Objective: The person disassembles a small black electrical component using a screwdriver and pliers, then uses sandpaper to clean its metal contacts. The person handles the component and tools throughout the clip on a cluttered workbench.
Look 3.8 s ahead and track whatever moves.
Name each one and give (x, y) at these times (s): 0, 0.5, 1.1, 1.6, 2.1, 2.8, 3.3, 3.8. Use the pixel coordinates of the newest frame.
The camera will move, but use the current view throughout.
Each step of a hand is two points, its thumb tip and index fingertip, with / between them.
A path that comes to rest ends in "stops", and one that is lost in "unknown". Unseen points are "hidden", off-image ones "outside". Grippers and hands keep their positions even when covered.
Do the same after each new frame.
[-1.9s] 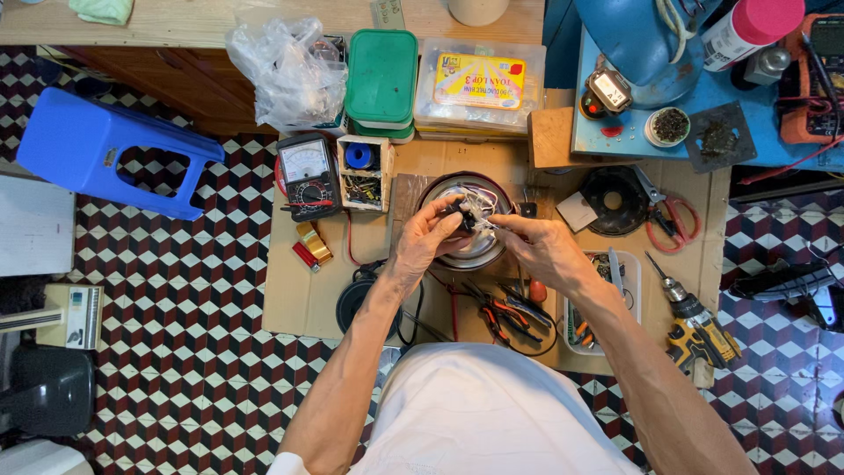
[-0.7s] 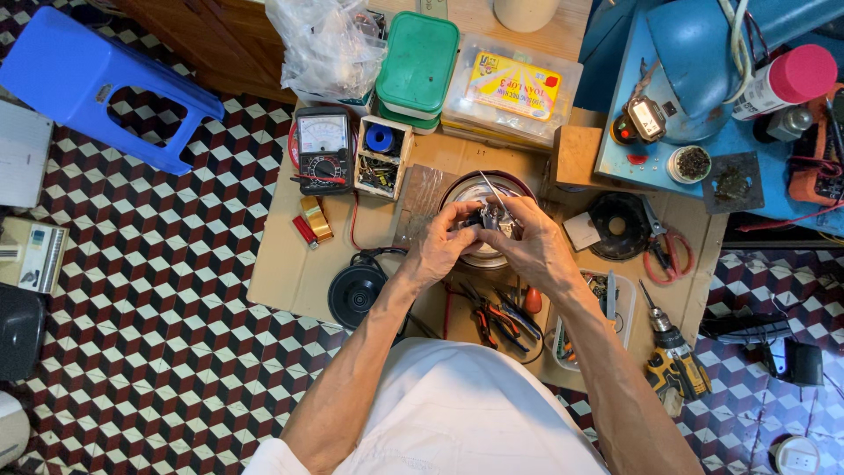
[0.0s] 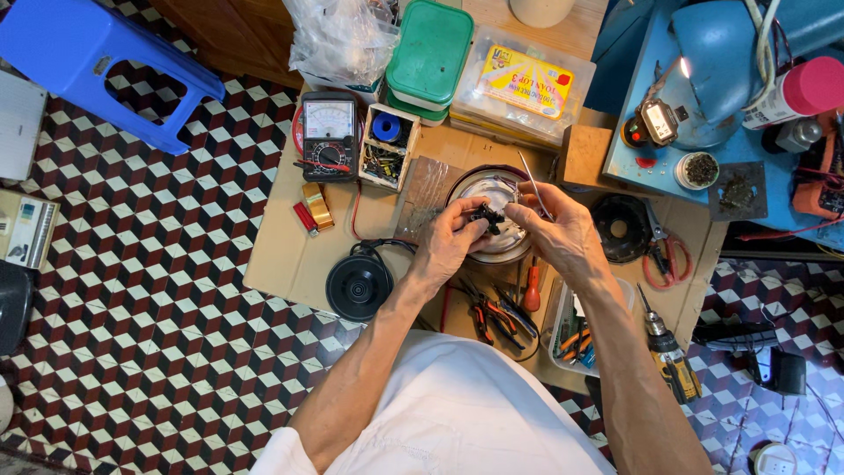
small black electrical component: (485, 218) (489, 227) (487, 231) (493, 233) (490, 231) stops
thin metal tweezers: (533, 182) (514, 174) (531, 164) (530, 233) (515, 220) (500, 207) (501, 209) (516, 206)
left hand: (481, 222)/(486, 203) (481, 235)/(475, 210) (479, 243)/(477, 221) (487, 246)/(483, 220) (486, 247)/(482, 220) (484, 241)/(480, 215) stops
right hand: (513, 211)/(517, 194) (504, 194)/(505, 194) (515, 186)/(514, 181) (510, 240)/(515, 229) (503, 236)/(507, 227) (503, 227)/(513, 223) (507, 228)/(517, 223) (512, 227)/(515, 216)

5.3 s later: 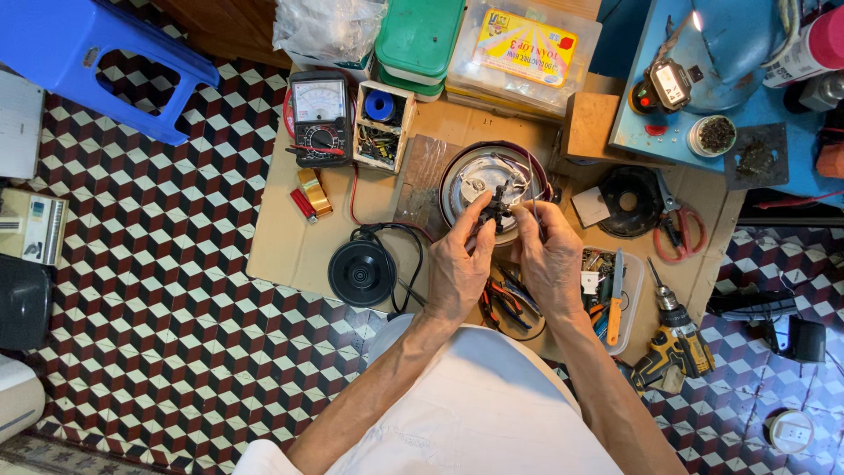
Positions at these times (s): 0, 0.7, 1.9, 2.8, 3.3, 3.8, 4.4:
thin metal tweezers: (531, 182) (524, 211) (530, 192) (535, 185) stops
left hand: (490, 222)/(487, 192) (487, 224)/(482, 201) (489, 209)/(478, 191) (494, 202)/(481, 198) (505, 199)/(479, 201) (505, 197)/(481, 199) (502, 206)/(483, 194)
right hand: (517, 212)/(515, 211) (507, 222)/(510, 215) (519, 213)/(514, 205) (529, 205)/(516, 202) stops

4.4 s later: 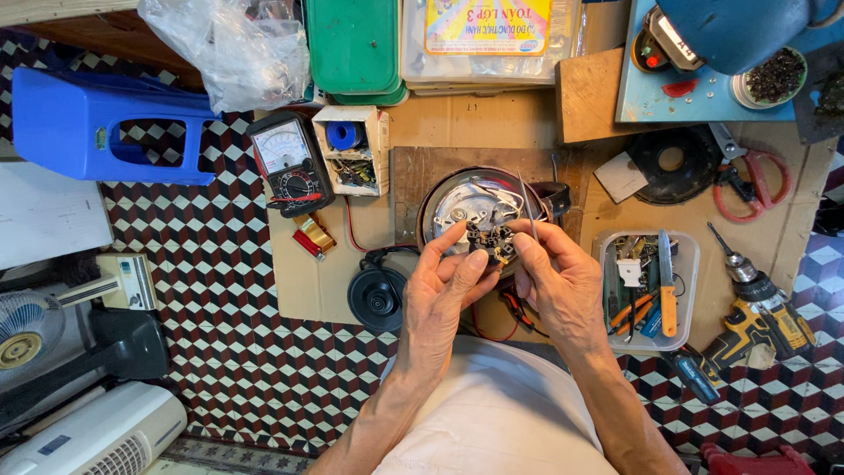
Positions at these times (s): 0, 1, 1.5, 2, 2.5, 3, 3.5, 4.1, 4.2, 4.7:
small black electrical component: (491, 241) (486, 245) (485, 246) (485, 246) (482, 248) (474, 254) (478, 258) (471, 237) stops
thin metal tweezers: (527, 205) (526, 213) (525, 217) (522, 217) (522, 220) (531, 223) (543, 215) (519, 215) stops
left hand: (476, 259)/(465, 227) (474, 264)/(464, 223) (469, 260)/(464, 224) (467, 260)/(464, 224) (480, 257)/(466, 224) (484, 265)/(474, 238) (485, 273)/(479, 245) (464, 245)/(455, 220) (461, 243)/(455, 220) (465, 246)/(464, 223)
right hand: (521, 241)/(508, 228) (515, 246)/(507, 230) (513, 249)/(507, 233) (512, 251)/(506, 234) (506, 255)/(505, 240) (512, 251)/(509, 239) (519, 244)/(516, 234) (506, 243)/(503, 236) stops

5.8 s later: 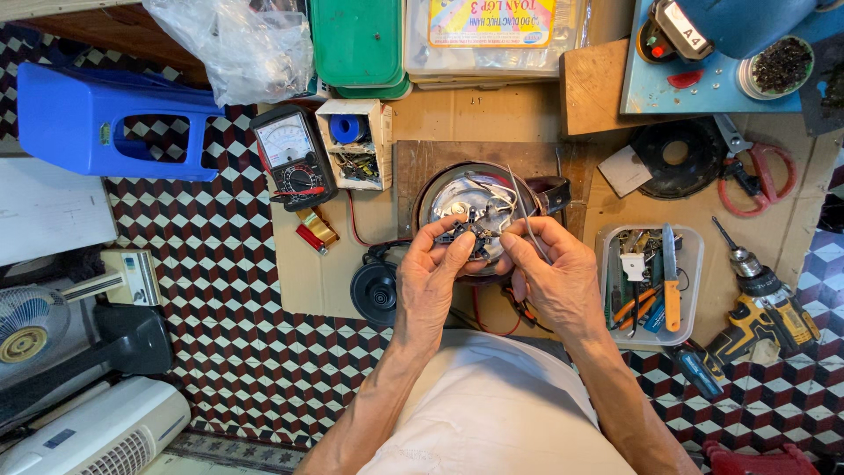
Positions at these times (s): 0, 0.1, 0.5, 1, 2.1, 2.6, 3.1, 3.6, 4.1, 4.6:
small black electrical component: (472, 237) (472, 238) (471, 238) (473, 237) (474, 236) (462, 233) (474, 231) (480, 224) (488, 223) (467, 220)
thin metal tweezers: (522, 207) (522, 207) (520, 207) (520, 207) (524, 201) (525, 198) (561, 224) stops
left hand: (465, 241)/(463, 221) (465, 241)/(463, 221) (463, 240)/(463, 222) (468, 241)/(467, 220) (469, 240)/(467, 220) (473, 244)/(462, 219) (485, 248)/(475, 213) (494, 251)/(483, 216) (498, 252)/(484, 215) (479, 253)/(464, 214)
right hand: (509, 240)/(505, 234) (508, 239)/(504, 234) (509, 238)/(502, 234) (509, 238)/(503, 233) (514, 234)/(506, 231) (532, 240)/(520, 226) (676, 287)/(695, 272) (578, 277)/(587, 267) (600, 321)/(603, 331) (644, 319)/(645, 314)

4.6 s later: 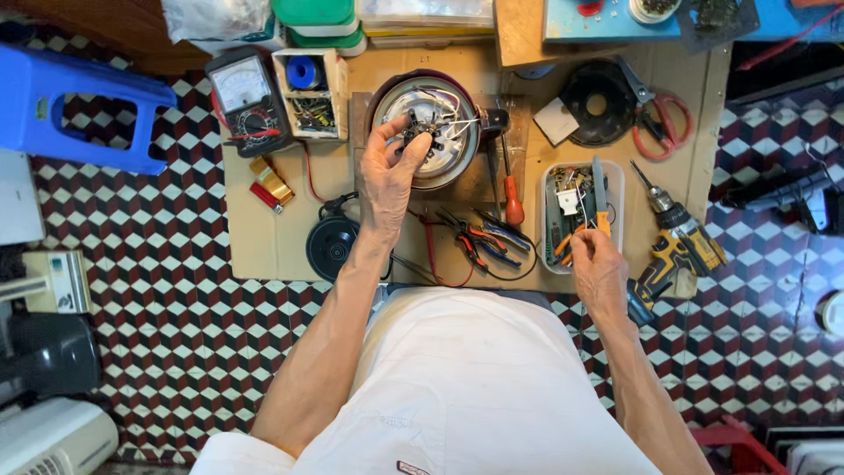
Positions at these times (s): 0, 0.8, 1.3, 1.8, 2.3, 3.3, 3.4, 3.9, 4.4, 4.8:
small black electrical component: (415, 132) (436, 135) (452, 125) (447, 128) (418, 148) (449, 129) stops
orange-handled knife: (600, 202) (619, 200) (625, 195) (633, 194) stops
left hand: (424, 141)/(412, 119) (438, 141)/(425, 116) (450, 129)/(435, 110) (452, 129)/(437, 111) (429, 145)/(418, 128) outside outside outside outside outside
right hand: (575, 241)/(577, 240) (599, 230)/(598, 225) (611, 223)/(624, 220) (580, 227)/(589, 233) (558, 172)/(558, 172) outside outside outside outside outside

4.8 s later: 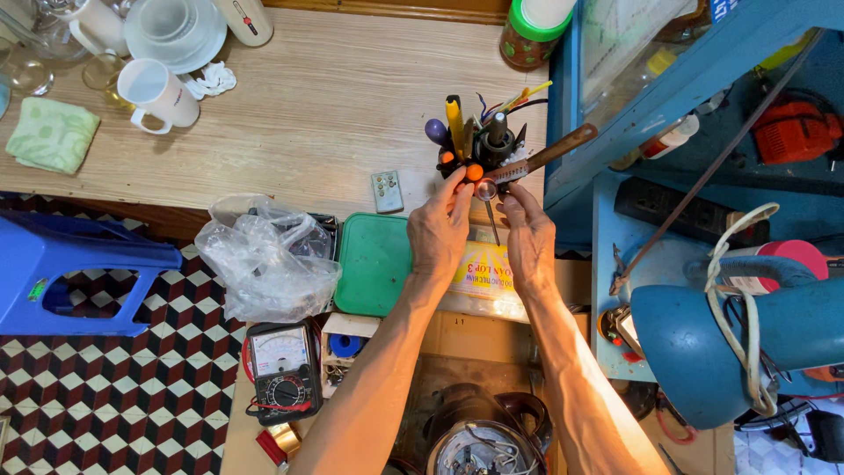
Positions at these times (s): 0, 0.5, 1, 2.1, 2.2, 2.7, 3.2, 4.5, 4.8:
small black electrical component: (470, 466) (470, 466) (470, 466) (470, 466) (470, 466) (470, 466) hidden (442, 461) (446, 460)
red and black screwdriver: hidden hidden hidden (489, 175) (486, 175) (484, 346) (532, 474) outside outside
cream cup full of tools: (477, 172) (482, 190) (491, 190) stops
left hand: (469, 188)/(461, 168) (498, 244)/(497, 219) (461, 211)/(458, 195) (492, 183)/(487, 168) (491, 181)/(484, 167) (482, 394)/(482, 376) (521, 468)/(515, 414) (447, 473)/(442, 460) outside/(437, 458)
right hand: (510, 198)/(508, 186) (542, 200)/(557, 190) (546, 194)/(546, 176) (503, 323)/(506, 302) (500, 333)/(503, 313) (529, 367)/(491, 347) outside/(508, 458) outside outside

